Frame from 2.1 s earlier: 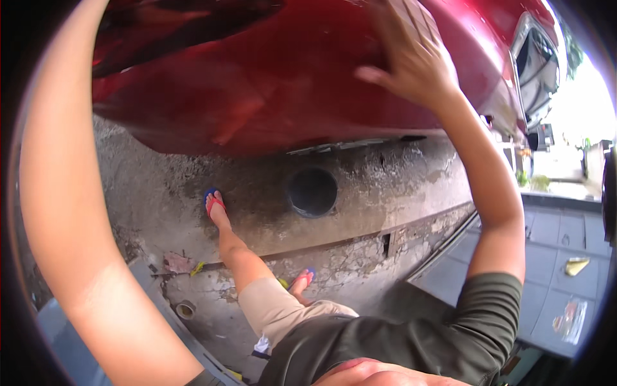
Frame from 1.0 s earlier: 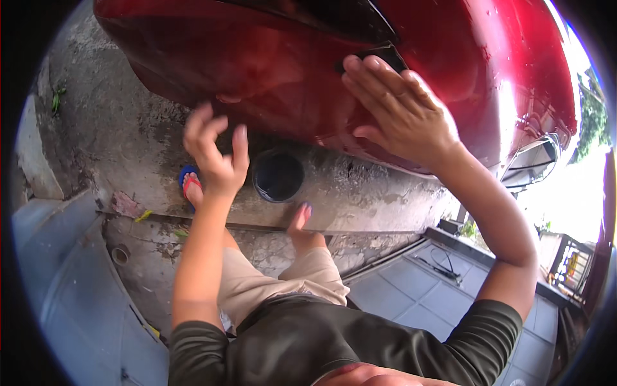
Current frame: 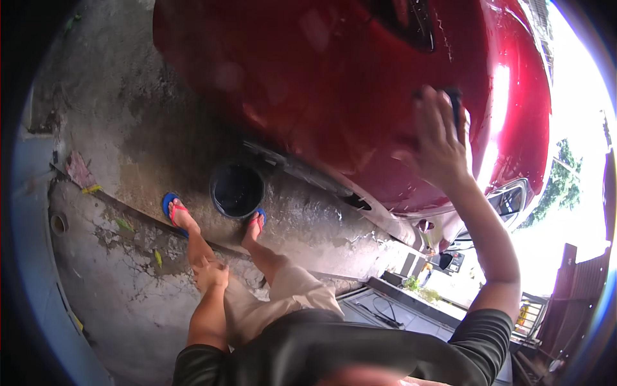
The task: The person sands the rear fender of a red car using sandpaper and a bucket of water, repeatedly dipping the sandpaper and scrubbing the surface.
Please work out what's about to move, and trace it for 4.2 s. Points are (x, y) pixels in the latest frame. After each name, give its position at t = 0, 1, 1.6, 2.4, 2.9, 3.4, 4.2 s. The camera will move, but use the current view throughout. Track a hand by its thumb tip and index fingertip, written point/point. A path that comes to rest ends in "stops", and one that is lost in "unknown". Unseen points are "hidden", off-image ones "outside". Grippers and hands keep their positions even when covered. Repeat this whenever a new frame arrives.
black sandpaper wrapped around a sanding block: (446, 101) (454, 123) (436, 134) (391, 16) (384, 140) (395, 39) (442, 94)
left hand: (233, 267)/(204, 254) (230, 261)/(203, 254) (228, 264)/(202, 260) (236, 265)/(213, 265) (235, 262)/(212, 263) (230, 263)/(206, 264) (222, 263)/(197, 262)
right hand: (394, 151)/(412, 99) (410, 159)/(422, 110) (395, 171)/(412, 128) (341, 143)/(329, 83) (366, 175)/(360, 131) (359, 136)/(369, 69) (388, 154)/(404, 98)

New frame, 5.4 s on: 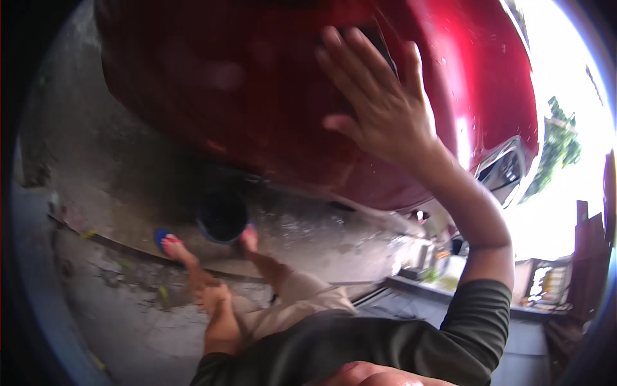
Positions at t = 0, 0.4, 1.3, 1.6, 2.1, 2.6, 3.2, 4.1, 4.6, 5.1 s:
black sandpaper wrapped around a sanding block: (369, 46) (404, 171) hidden hidden hidden (342, 98) (297, 88) (331, 95) (355, 101) (330, 107)
left hand: (220, 285)/(195, 286) (113, 234)/(84, 214) (456, 35)/(497, 51) (446, 27)/(483, 41) (462, 30)/outside (455, 30)/outside (453, 24)/outside (457, 32)/outside (459, 30)/outside (451, 23)/outside
right hand: (327, 119)/(322, 54) (365, 170)/(411, 163) (342, 75)/(393, 131) (358, 69)/(390, 117) (374, 37)/(408, 90) (285, 23)/(351, 81) (275, 63)/(320, 99) (311, 52)/(354, 112) outside/(352, 69) (312, 61)/(368, 115)

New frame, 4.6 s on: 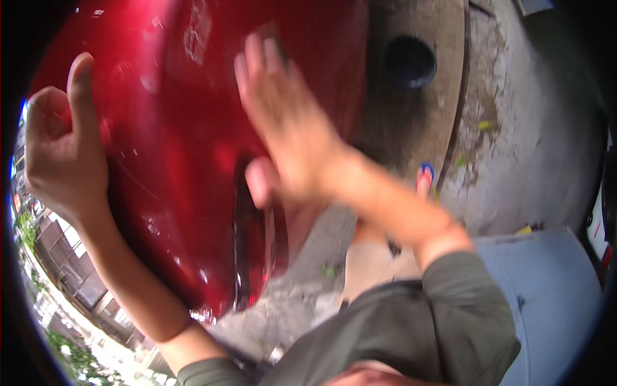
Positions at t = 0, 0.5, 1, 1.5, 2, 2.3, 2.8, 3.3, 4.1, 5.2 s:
black sandpaper wrapped around a sanding block: (276, 49) (288, 53) (228, 84) (171, 127) hidden hidden hidden (252, 116) hidden outside
left hand: (94, 60)/(72, 113) (101, 71)/(78, 117) (100, 47)/(76, 93) (69, 66)/(71, 92) (58, 77)/(60, 90) (60, 81)/(61, 94) (63, 72)/(59, 86) (54, 90)/(60, 93) unknown
right hand: (237, 187)/(244, 69) (256, 93)/(271, 14) (239, 223)/(195, 128) (265, 245)/(188, 171) (238, 97)/(242, 33) (247, 96)/(246, 44) (229, 62)/outside (254, 208)/(229, 106) (217, 41)/outside (349, 4)/(358, 1)

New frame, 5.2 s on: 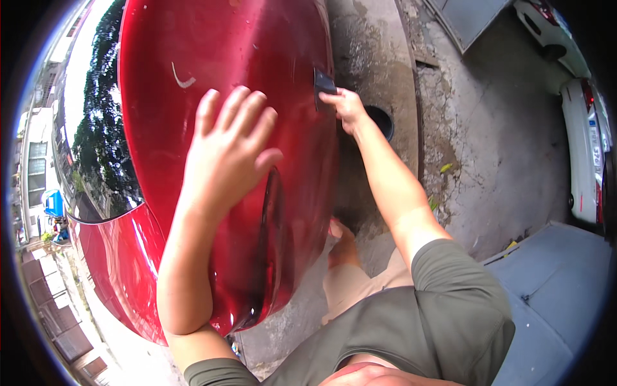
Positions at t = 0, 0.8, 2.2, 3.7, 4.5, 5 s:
black sandpaper wrapped around a sanding block: (324, 89) (417, 179) (369, 138) (468, 219) hidden hidden
left hand: (267, 156)/(262, 115) (298, 173)/(291, 134) (267, 168)/(242, 137) (299, 94)/(283, 64) (340, 289)/(323, 277) (358, 317)/(352, 316)
right hand: (313, 95)/(319, 91) (419, 180)/(415, 167) (369, 140)/(365, 135) (470, 208)/(466, 209) (448, 279)/(439, 269) (383, 349)/(363, 357)

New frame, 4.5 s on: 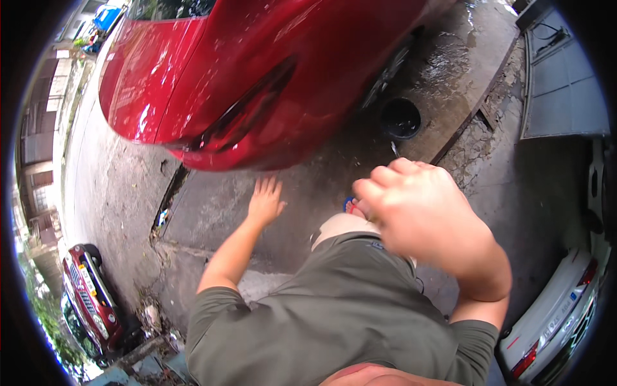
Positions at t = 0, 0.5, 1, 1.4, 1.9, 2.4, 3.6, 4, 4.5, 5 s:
black sandpaper wrapped around a sanding block: hidden hidden hidden (453, 252) (441, 276) (423, 261) (419, 173) (417, 164) (412, 156) (422, 158)
left hand: (284, 206)/(280, 184) (277, 250)/(274, 246) (269, 211)/(263, 226) (257, 374)/(259, 306) (334, 237)/(310, 193) (332, 49)/(321, 3) (351, 59)/(368, 27) unknown
right hand: (380, 213)/(378, 198) (273, 241)/(250, 233) (445, 287)/(444, 286) (454, 253)/(453, 244) (442, 274)/(442, 267) (426, 257)/(424, 252) (420, 173)/(416, 169) (420, 164)/(417, 162) (416, 156)/(417, 154) (422, 158)/(423, 156)

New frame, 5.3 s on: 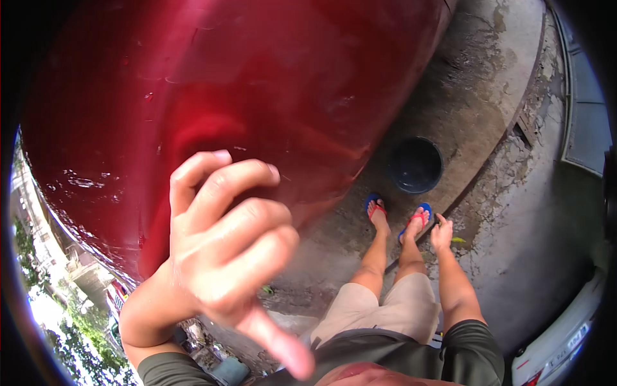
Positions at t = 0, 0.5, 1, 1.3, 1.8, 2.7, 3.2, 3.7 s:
black sandpaper wrapped around a sanding block: (437, 220) (402, 180) (416, 165) (427, 154) (416, 46) (300, 18) (416, 55) (301, 16)
left hand: (324, 356)/(275, 240) (265, 138)/(222, 37) (255, 168)/(172, 58) (255, 152)/(218, 60) unknown
right hand: (436, 226)/(438, 214) (406, 182)/(407, 174) (423, 167)/(420, 165) (438, 154)/(435, 142) (403, 85)/(393, 35) (352, 79)/(310, 15) (400, 82)/(380, 34) (344, 78)/(314, 15)

